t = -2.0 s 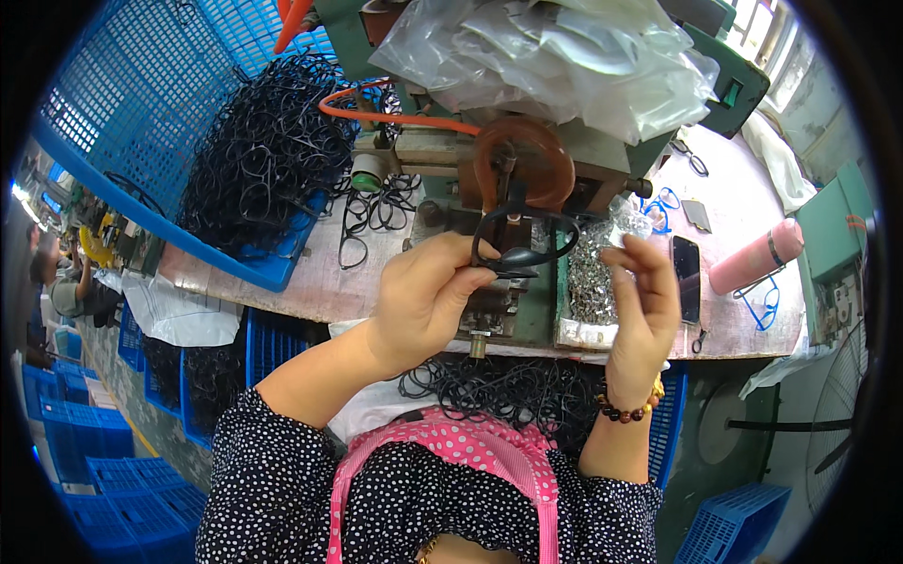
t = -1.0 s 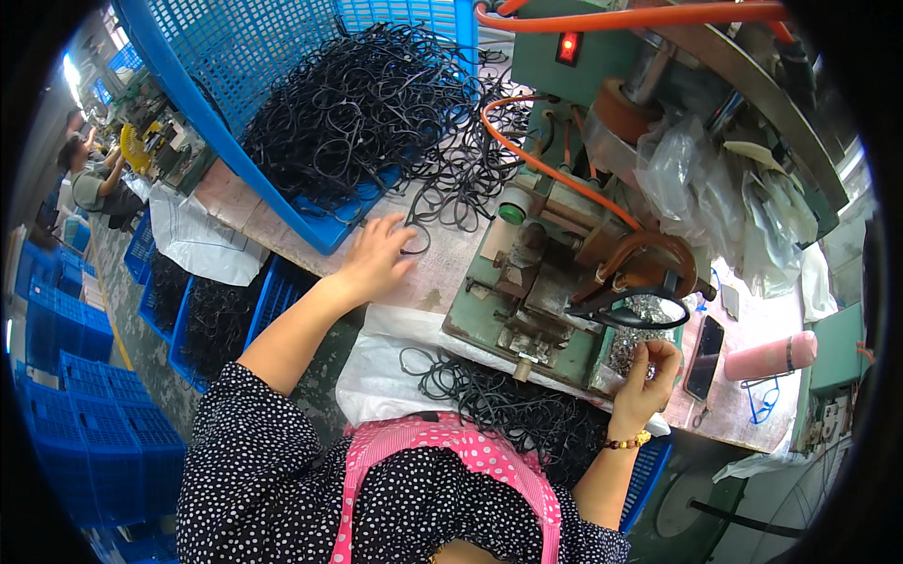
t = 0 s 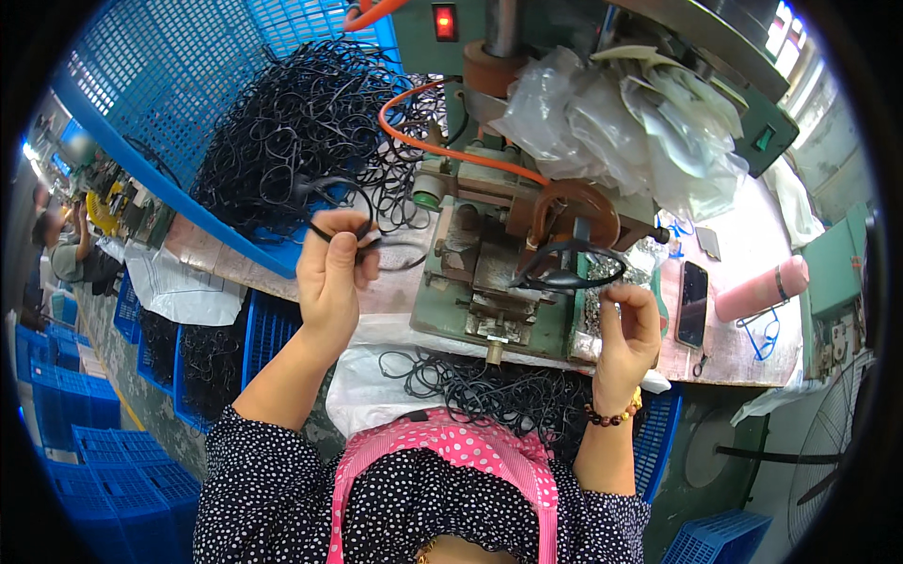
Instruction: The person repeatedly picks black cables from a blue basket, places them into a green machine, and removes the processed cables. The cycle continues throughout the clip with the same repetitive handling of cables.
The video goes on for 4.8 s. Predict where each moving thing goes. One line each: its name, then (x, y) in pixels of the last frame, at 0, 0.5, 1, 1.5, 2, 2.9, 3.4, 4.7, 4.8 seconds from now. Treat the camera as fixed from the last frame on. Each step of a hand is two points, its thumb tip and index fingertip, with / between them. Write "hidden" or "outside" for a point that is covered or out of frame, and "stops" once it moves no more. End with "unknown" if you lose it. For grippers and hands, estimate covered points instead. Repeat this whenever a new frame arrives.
black eyeglass frame: (361, 233) (423, 172) (552, 251) (561, 276) (581, 275) (581, 275) hidden hidden hidden
black eyeglass frame: hidden hidden hidden hidden (418, 202) (350, 211) (417, 180) (457, 213) (501, 250)
left hand: (356, 235)/(370, 233) (409, 199)/(427, 182) (517, 283)/(518, 269) (533, 303)/(533, 273) (418, 181)/(406, 165) (345, 216)/(358, 199) (395, 213)/(417, 201) (440, 243)/(452, 226) (471, 269)/(481, 252)
right hand: (602, 303)/(610, 295) (526, 277)/(561, 237) (603, 291)/(624, 258) (605, 322)/(615, 309) (623, 305)/(626, 302) (621, 310)/(621, 301) (553, 281)/(567, 258) (528, 279)/(555, 238) (538, 281)/(562, 243)

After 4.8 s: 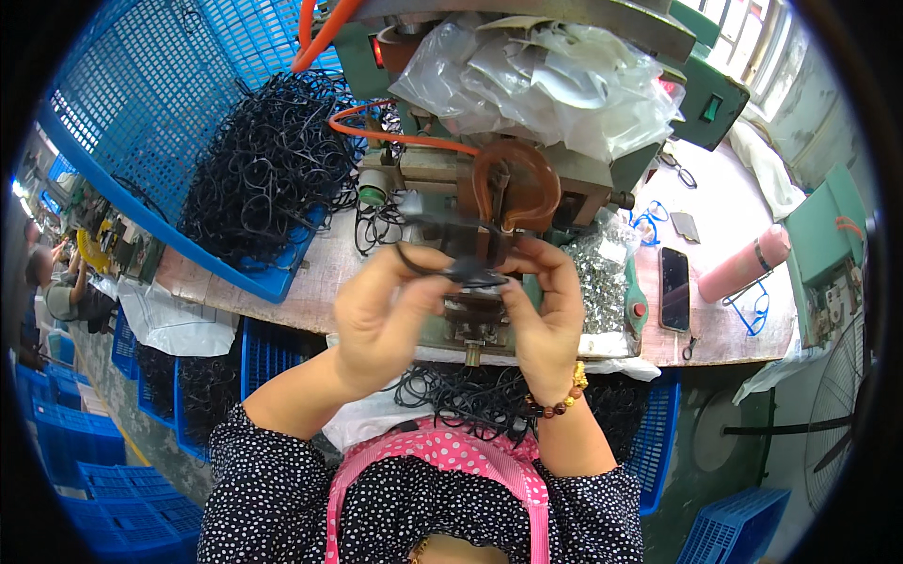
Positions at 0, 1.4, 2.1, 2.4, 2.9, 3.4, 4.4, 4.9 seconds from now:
black eyeglass frame: (454, 254) (522, 263) (522, 263) (522, 263) hidden hidden hidden hidden
black eyeglass frame: hidden (377, 227) (331, 217) (393, 204) (365, 186) (374, 186) (534, 265) (563, 273)
left hand: (431, 275)/(439, 258) (361, 227)/(351, 225) (317, 235)/(332, 224) (376, 243)/(395, 222) (344, 205)/(363, 190) (358, 210)/(374, 194) (495, 295)/(490, 268) (372, 226)/(377, 208)
right hand: (504, 282)/(524, 242) (595, 299)/(596, 289) (586, 296)/(585, 286) (568, 286)/(568, 270) (504, 282)/(523, 244) (486, 278)/(517, 231) (581, 314)/(586, 304) (596, 298)/(597, 293)

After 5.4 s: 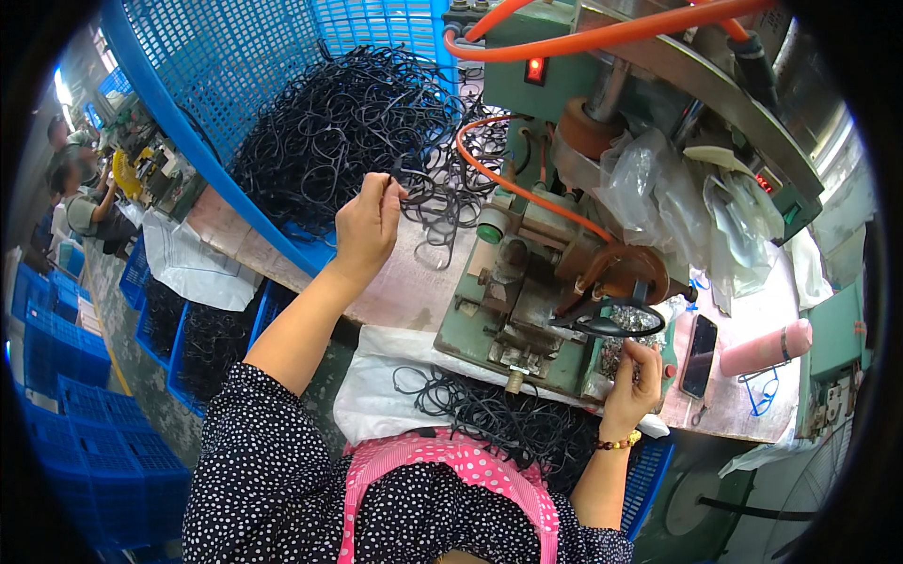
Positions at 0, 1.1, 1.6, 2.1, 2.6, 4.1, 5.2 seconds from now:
black eyeglass frame: (420, 209) (473, 191) (478, 211) (572, 293) (592, 319) (593, 306) hidden
black eyeglass frame: hidden (428, 283) (428, 283) (428, 283) (428, 283) (434, 199) (492, 188)
left hand: (397, 189)/(393, 185) (463, 204)/(475, 197) (485, 251)/(495, 240) (559, 328)/(562, 307) (570, 342)/(570, 313) (441, 261)/(438, 241) (471, 214)/(486, 202)
right hand: (629, 356)/(628, 345) (559, 313)/(599, 277) (555, 311)/(592, 273) (676, 356)/(699, 336) (619, 355)/(625, 353) (633, 344)/(637, 339) (553, 314)/(590, 279)

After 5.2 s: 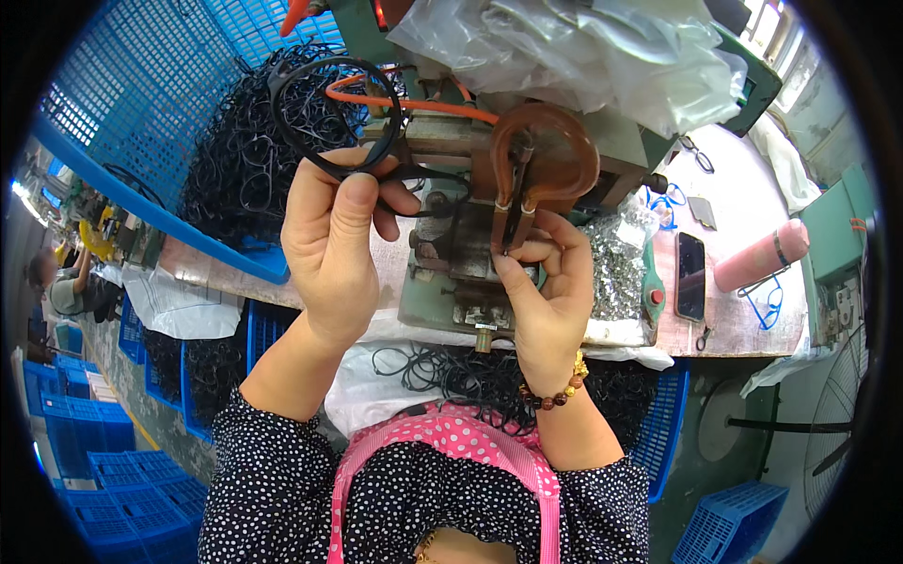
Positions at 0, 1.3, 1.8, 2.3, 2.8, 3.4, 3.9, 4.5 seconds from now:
black eyeglass frame: (367, 148) (512, 249) (527, 254) (549, 250) (549, 250) (549, 250) (549, 250) hidden
black eyeglass frame: hidden (349, 215) (349, 215) (349, 215) (361, 234) (384, 259) (328, 230) (378, 180)
left hand: (355, 181)/(377, 164) (472, 274)/(486, 260) (497, 285)/(502, 260) (454, 273)/(456, 250) (362, 266)/(361, 258) (381, 253)/(381, 256) (317, 239)/(331, 226) (380, 211)/(391, 193)
right hand: (500, 262)/(534, 217) (536, 261)/(562, 216) (638, 297)/(646, 281) (600, 288)/(605, 283) (613, 280)/(615, 280) (603, 283)/(602, 277) (598, 278)/(597, 269) (503, 263)/(532, 214)

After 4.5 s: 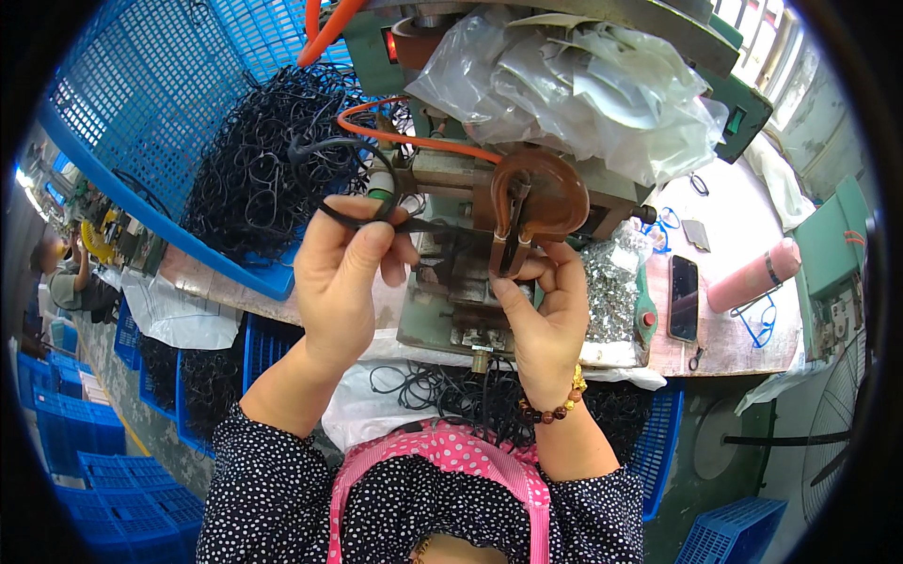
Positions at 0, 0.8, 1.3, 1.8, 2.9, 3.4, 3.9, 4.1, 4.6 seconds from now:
black eyeglass frame: (381, 204) (511, 282) (553, 274) (564, 283) (564, 283) hidden hidden hidden hidden
black eyeglass frame: hidden hidden (367, 216) (378, 232) (330, 231) (383, 190) (389, 194) (456, 267) (520, 283)
left hand: (384, 236)/(394, 219) (499, 307)/(495, 288) (490, 306)/(490, 281) (391, 268)/(392, 257) (318, 230)/(327, 228) (372, 220)/(381, 200) (378, 227)/(386, 205) (433, 291)/(438, 269) (492, 307)/(491, 283)
right hand: (498, 287)/(527, 240) (640, 316)/(649, 301) (594, 308)/(598, 304) (587, 313)/(595, 309) (596, 307)/(593, 302) (507, 290)/(527, 263) (511, 293)/(532, 246) (520, 296)/(537, 252) (649, 313)/(664, 294)

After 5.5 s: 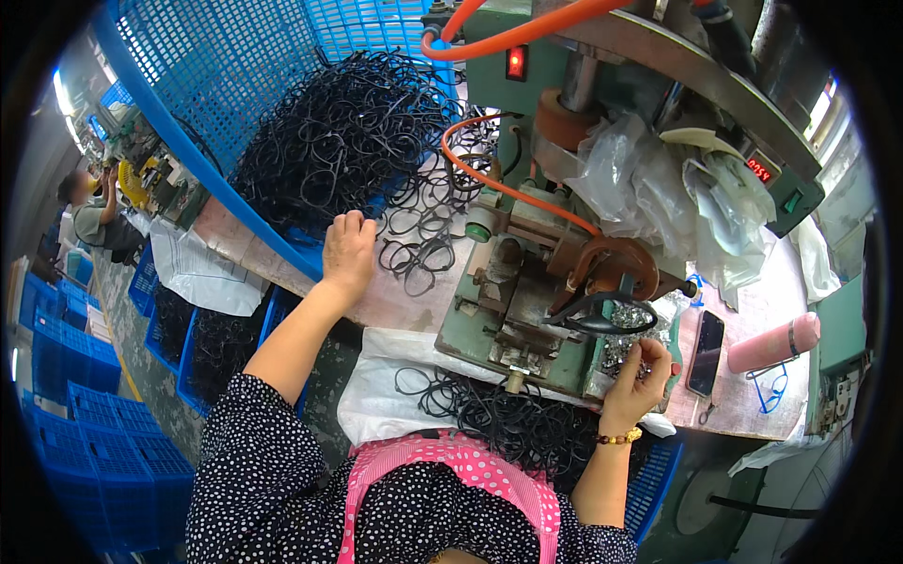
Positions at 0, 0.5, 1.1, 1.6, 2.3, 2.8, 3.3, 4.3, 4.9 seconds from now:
black eyeglass frame: hidden (324, 179) (327, 198) (355, 212) (493, 243) (593, 308) (599, 321) stops
black eyeglass frame: hidden hidden hidden hidden hidden hidden hidden (403, 223) (495, 252)
left hand: (372, 236)/(377, 227) (326, 187)/(326, 185) (337, 203)/(342, 212) (360, 220)/(370, 227) (480, 265)/(491, 252) (565, 332)/(558, 309) (570, 339)/(564, 310) (405, 215)/(402, 209) (480, 293)/(497, 269)
right hand: (637, 347)/(640, 344) (639, 350)/(639, 341) (636, 351)/(638, 343) (630, 346)/(633, 340) (558, 313)/(600, 271) (665, 357)/(689, 335) (618, 358)/(626, 350) (638, 352)/(637, 343) (635, 341)/(640, 335)

